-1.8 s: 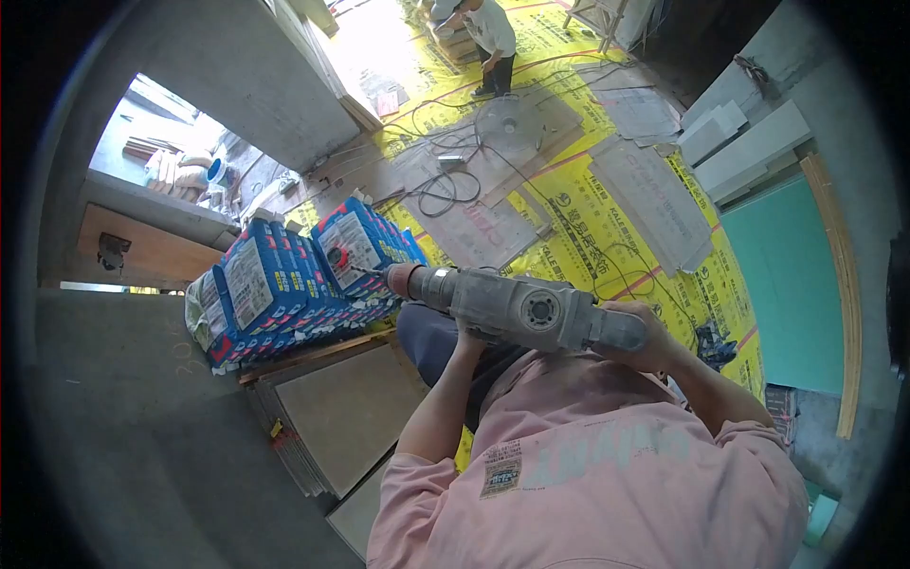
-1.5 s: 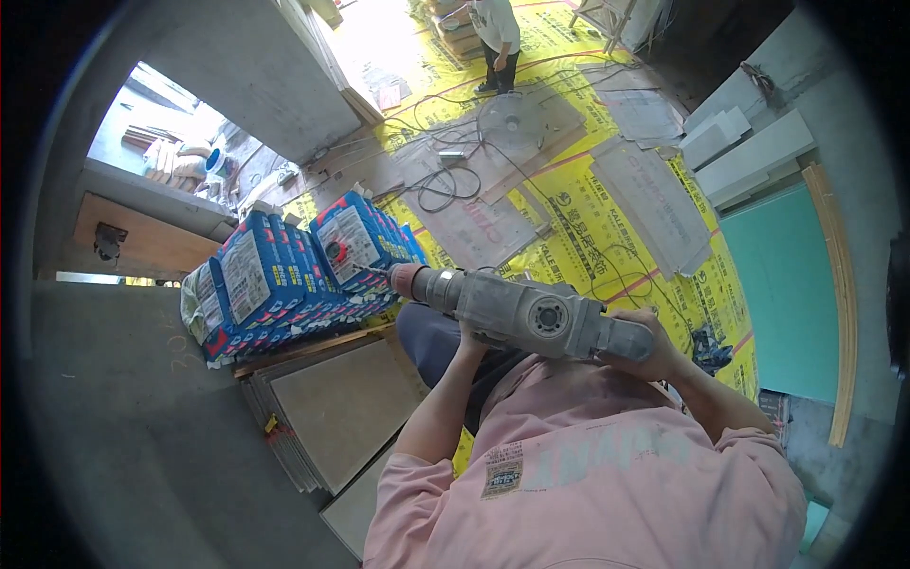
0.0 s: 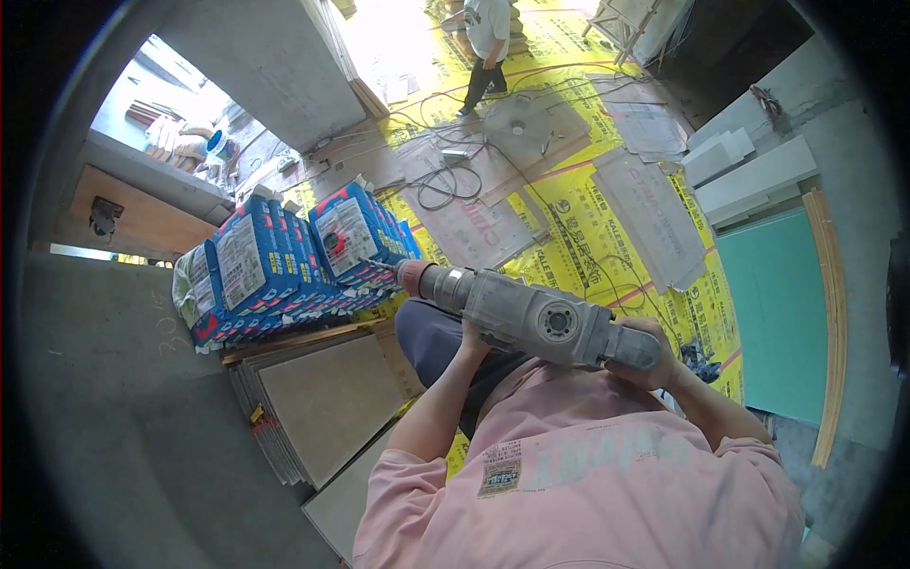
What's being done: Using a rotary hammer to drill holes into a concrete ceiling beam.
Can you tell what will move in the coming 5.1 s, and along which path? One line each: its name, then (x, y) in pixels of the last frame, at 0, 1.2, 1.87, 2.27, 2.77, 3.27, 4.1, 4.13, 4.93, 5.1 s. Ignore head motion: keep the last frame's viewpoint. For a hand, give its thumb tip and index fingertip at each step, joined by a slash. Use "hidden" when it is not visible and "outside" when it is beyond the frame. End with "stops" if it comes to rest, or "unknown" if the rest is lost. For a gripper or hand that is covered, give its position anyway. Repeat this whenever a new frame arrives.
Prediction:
grey corded rotary hammer drill: (529, 316) (530, 317) (528, 318) (529, 316) (536, 309) (537, 306) (518, 321) (514, 321) (496, 320) (497, 314)

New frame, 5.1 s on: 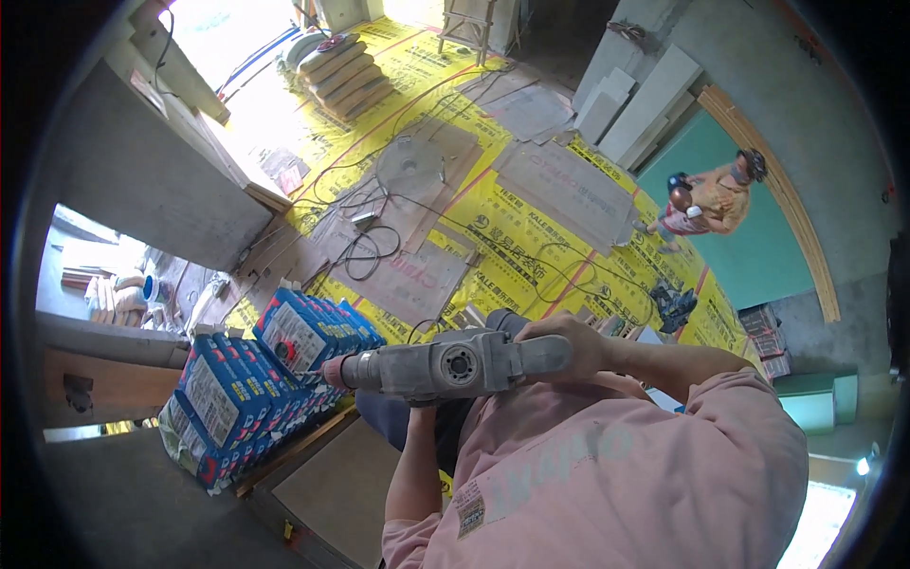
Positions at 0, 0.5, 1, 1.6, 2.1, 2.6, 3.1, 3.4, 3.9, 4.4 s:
grey corded rotary hammer drill: (435, 366) (435, 366) (441, 366) (460, 358) (464, 357) (467, 355) (463, 353) (453, 359) (464, 354) (462, 355)
left hand: (423, 366)/(430, 347) (441, 364)/(436, 347) (438, 365)/(434, 346) (432, 366)/(433, 348) (427, 364)/(433, 347) (421, 360)/(429, 344) (448, 358)/(437, 344) unknown
right hand: (531, 382)/(517, 351) (531, 378)/(519, 350) (535, 377)/(522, 349) (543, 372)/(530, 344) stops

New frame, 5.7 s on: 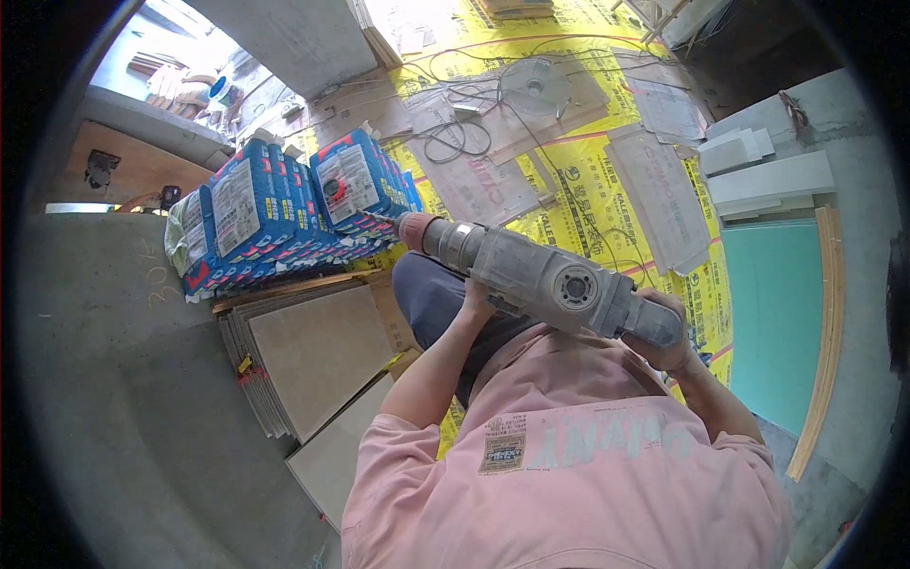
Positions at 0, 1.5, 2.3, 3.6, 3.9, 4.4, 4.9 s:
grey corded rotary hammer drill: (542, 280) outside hidden hidden hidden hidden hidden
left hand: (509, 271)/(510, 253) outside unknown
right hand: (618, 337)/(622, 307) (838, 237)/(856, 139) unknown

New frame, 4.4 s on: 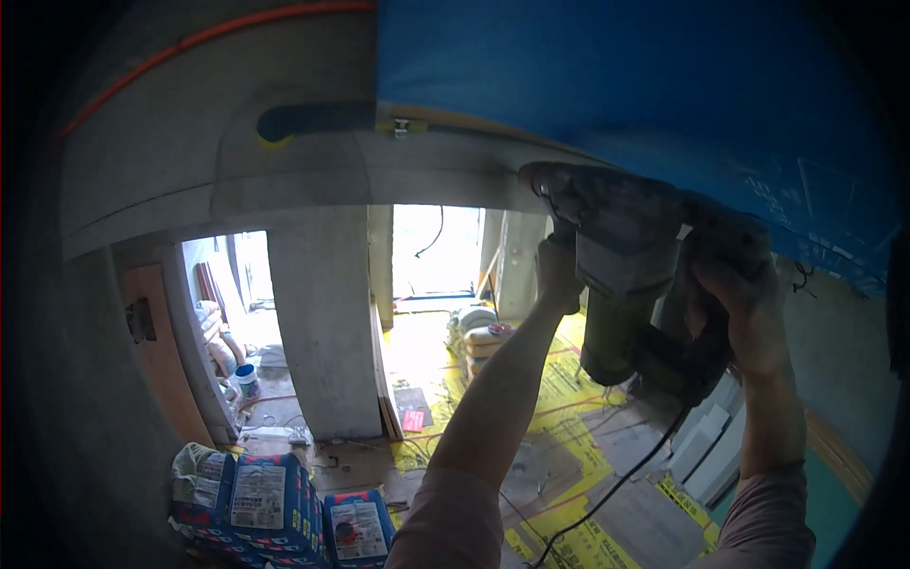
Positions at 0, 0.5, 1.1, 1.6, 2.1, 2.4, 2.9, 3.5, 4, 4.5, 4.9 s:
grey corded rotary hammer drill: (633, 245) (629, 245) (624, 235) (630, 231) (640, 228) (625, 243) (641, 220) (642, 214) (637, 213) (635, 225) (608, 211)
left hand: (595, 248)/(580, 248) (574, 239)/(577, 238) (575, 236)/(568, 225) (573, 225)/(586, 212) (589, 222)/(595, 209) (608, 259)/(585, 232) (606, 216)/(597, 222) (605, 210)/(597, 217) (604, 210)/(596, 215) (605, 238)/(591, 227) (547, 220)/(565, 207)
right hand: (700, 260)/(692, 259) (697, 270)/(691, 249) (690, 258)/(684, 264) (692, 256)/(688, 269) (694, 256)/(693, 253) (703, 243)/(688, 225) (707, 218)/(712, 248) (698, 221)/(700, 236) (691, 219)/(692, 234) (656, 221)/(640, 200) (661, 235)/(656, 242)

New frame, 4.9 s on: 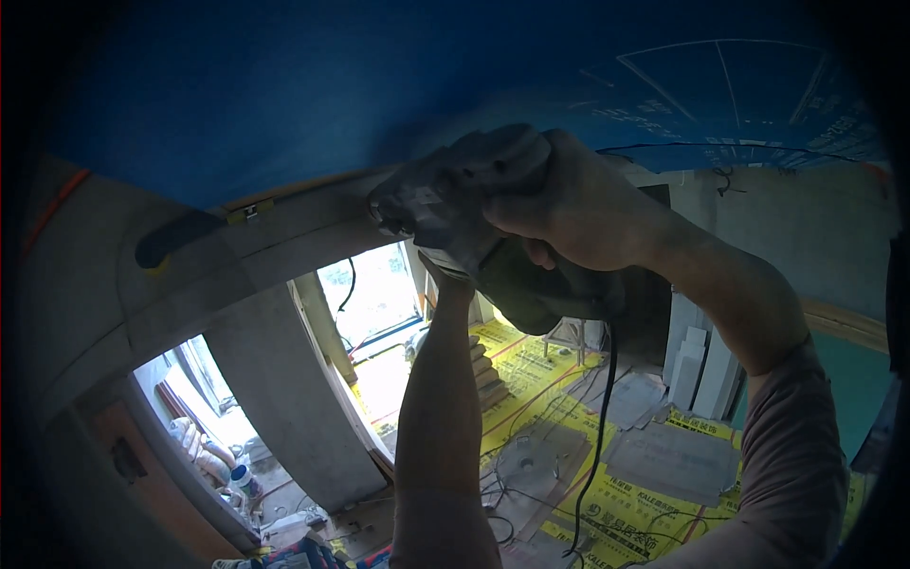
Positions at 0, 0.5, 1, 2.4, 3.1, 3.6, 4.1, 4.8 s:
grey corded rotary hammer drill: (469, 211) (477, 208) (471, 207) (475, 214) (464, 232) (560, 337) (584, 557) (607, 552)
left hand: (425, 238)/(439, 218) (428, 231)/(441, 210) (425, 224)/(439, 204) (441, 221)/(444, 211) (443, 230)/(444, 217) (471, 344)/(475, 334) outside (583, 565)/(561, 562)
right hand: (505, 224)/(507, 232) (504, 224)/(518, 225) (498, 225)/(493, 199) (497, 228)/(509, 231) (498, 223)/(509, 236) (653, 391)/(625, 367) (654, 546)/(640, 540) (677, 545)/(667, 539)

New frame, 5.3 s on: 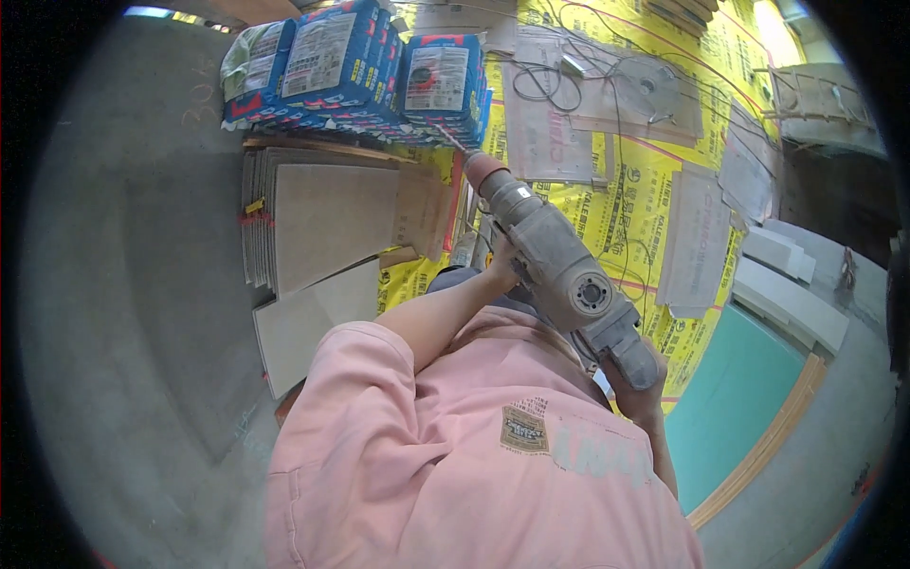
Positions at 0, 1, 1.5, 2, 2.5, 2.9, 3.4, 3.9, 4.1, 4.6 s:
grey corded rotary hammer drill: (560, 267) (502, 260) (337, 270) (319, 273) (318, 262) (284, 245) (241, 172) hidden hidden hidden
left hand: (527, 230)/(534, 221) (460, 227)/(474, 213) (364, 235)/(366, 238) (347, 251)/(357, 247) (342, 212)/(352, 223) (312, 223)/(328, 231) (296, 131)/(314, 123) unknown
right hand: (604, 362)/(616, 341) (544, 340)/(551, 320) (359, 364)/(365, 330) (357, 352)/(356, 323) (323, 341)/(324, 314) (281, 321)/(283, 287) (217, 310)/(211, 256) (97, 397)/(48, 401) unknown

